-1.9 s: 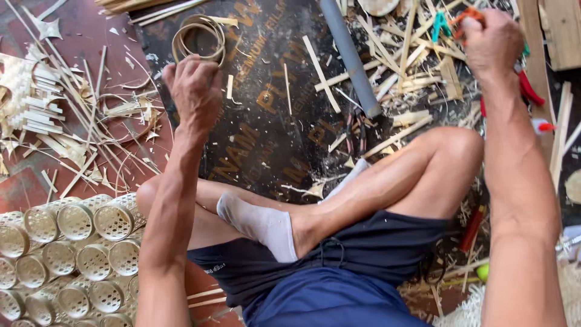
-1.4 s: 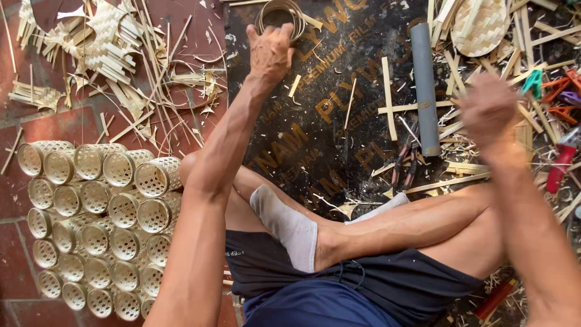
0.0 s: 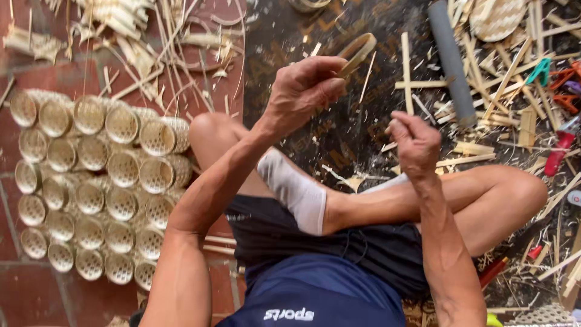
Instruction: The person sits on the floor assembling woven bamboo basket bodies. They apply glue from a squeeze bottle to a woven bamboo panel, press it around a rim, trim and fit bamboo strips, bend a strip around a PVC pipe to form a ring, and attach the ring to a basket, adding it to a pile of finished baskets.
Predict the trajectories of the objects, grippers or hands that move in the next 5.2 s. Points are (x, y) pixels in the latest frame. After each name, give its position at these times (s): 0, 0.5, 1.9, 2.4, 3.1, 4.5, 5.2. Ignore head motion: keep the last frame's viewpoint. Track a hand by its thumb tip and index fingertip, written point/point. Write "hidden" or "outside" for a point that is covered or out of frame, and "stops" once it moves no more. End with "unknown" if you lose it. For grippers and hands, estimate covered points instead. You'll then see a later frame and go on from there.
bamboo ring: (356, 56) (350, 165) (353, 213) (344, 194) (357, 182) (322, 101) (288, 63)
left hand: (336, 82)/(341, 67) (325, 143)/(340, 132) (330, 199)/(343, 210) (310, 180)/(326, 188) (316, 182)/(327, 193) (317, 124)/(318, 123) (276, 63)/(277, 64)
right hand: (392, 122)/(392, 114) (390, 157)/(373, 151) (356, 189)/(375, 185) (379, 181)/(370, 179) (400, 176)/(380, 202) (385, 150)/(379, 150) outside

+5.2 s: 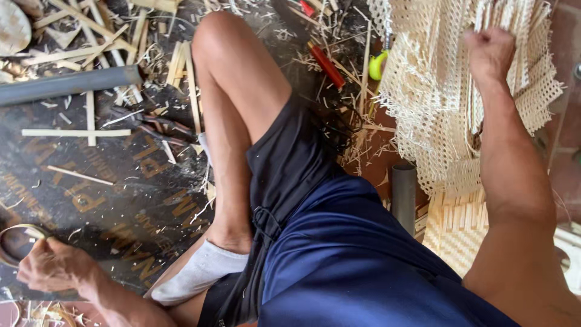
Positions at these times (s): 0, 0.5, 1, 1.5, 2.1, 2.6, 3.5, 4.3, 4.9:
woven bamboo panel: (454, 50) (443, 36) (245, 95) (105, 183) (168, 121) (184, 137) (219, 147) (189, 145) (181, 161)
bamboo ring: (24, 245) (9, 231) stops
large metal scissors: (334, 132) (334, 132) (334, 132) (334, 132) (309, 102) (299, 86) (313, 69) (321, 23) (312, 36)
left hand: (44, 242)/(40, 245) (58, 255)/(28, 259) (176, 168)/(123, 158) (150, 158)/(161, 136) (225, 87)/(225, 68) (250, 95)/(254, 78) (283, 110)/(282, 92) (281, 120)/(275, 106) (259, 135)/(250, 114)
right hand: (457, 33)/(462, 33) (434, 61)/(452, 51) (309, 109)/(260, 127) (328, 115)/(324, 85) (315, 135)/(307, 101) (305, 127)/(288, 93) (315, 109)/(307, 97) (306, 71)/(304, 34) (303, 92)/(301, 51)

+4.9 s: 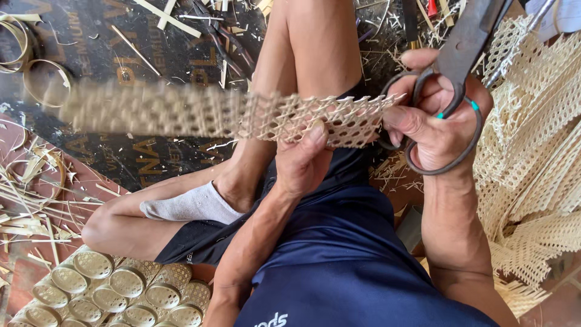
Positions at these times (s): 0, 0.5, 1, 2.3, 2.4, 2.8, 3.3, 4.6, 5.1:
woven bamboo panel: (231, 113) (221, 95) (235, 107) (245, 165) (214, 156) (205, 169) (193, 171) (196, 172) (209, 175)
large metal scissors: (452, 73) (439, 78) (376, 107) hidden hidden hidden hidden hidden hidden
left hand: (316, 128)/(319, 101) (295, 104)/(306, 90) (308, 108)/(314, 85) (194, 114)/(173, 93) (145, 135)/(119, 117) (134, 148)/(123, 129) (135, 166)/(129, 161) (196, 184)/(153, 184) (211, 203)/(221, 193)
right hand: (388, 113)/(411, 70) (389, 96)/(412, 60) (348, 136)/(354, 99) (207, 65)/(196, 78) (149, 82)/(149, 91) (134, 138)/(135, 138) (243, 167)/(220, 157) (203, 155)/(210, 150) (216, 166)/(222, 158)

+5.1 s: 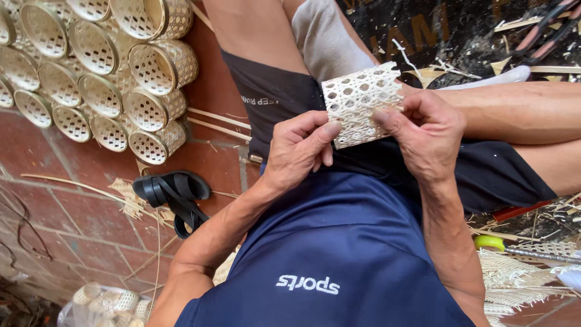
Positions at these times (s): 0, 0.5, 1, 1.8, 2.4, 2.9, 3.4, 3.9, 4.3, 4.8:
woven bamboo panel: (362, 104) (368, 65) (378, 54) (362, 5) (335, 12) (341, 24) (337, 34) (336, 51) (332, 38) (344, 46)
bamboo ring: hidden hidden hidden hidden hidden outside (368, 21) (341, 49) (336, 37) (347, 34)
left hand: (333, 128)/(343, 126) (339, 96)/(344, 85) (356, 102)/(361, 89) (346, 57)/(342, 27) (346, 74)/outside (353, 86)/outside (346, 86)/outside (343, 96)/outside (338, 94)/outside (350, 96)/outside
right hand: (379, 109)/(393, 113) (374, 90)/(375, 80) (391, 96)/(382, 99) (384, 52)/(387, 39) unknown

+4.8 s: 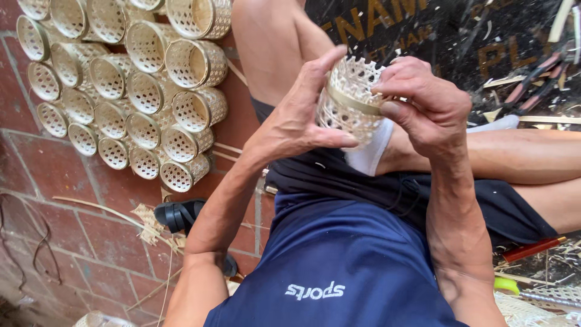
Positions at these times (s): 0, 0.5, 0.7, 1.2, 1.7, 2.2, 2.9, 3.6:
woven bamboo panel: (351, 102) (396, 122) (359, 62) (349, 43) (347, 72) (349, 79) (377, 105) (382, 115)
bamboo ring: (354, 93) (379, 103) (338, 54) (321, 43) (319, 73) (322, 79) (346, 99) (377, 120)
bamboo ring: hidden hidden hidden hidden outside (461, 61) (409, 108) (385, 110)
left hand: (357, 140)/(339, 51) (373, 122)/(381, 114) (336, 87)/(350, 75) (328, 72)/(341, 62) (323, 93)/(335, 80) (333, 99)/(338, 85) (354, 133)/(360, 112) (367, 119)/(361, 100)
right hand: (374, 111)/(378, 96) (388, 81)/(377, 70) outside (351, 135)/(351, 127) outside (516, 56)/(504, 41) (435, 86)/(439, 80) (418, 94)/(421, 87)

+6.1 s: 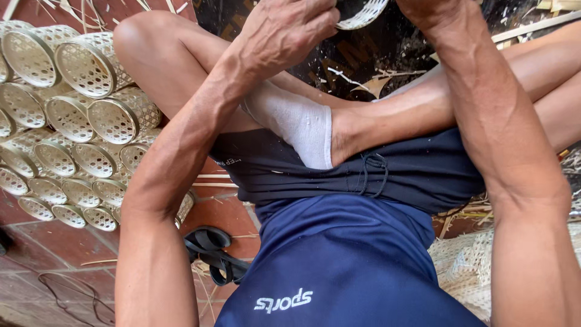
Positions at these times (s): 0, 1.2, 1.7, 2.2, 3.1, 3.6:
woven bamboo panel: (361, 11) hidden hidden (331, 7) (315, 16) (353, 101)
bamboo ring: hidden hidden hidden hidden (305, 24) (350, 120)
bamboo ring: (361, 14) hidden hidden hidden outside (348, 58)

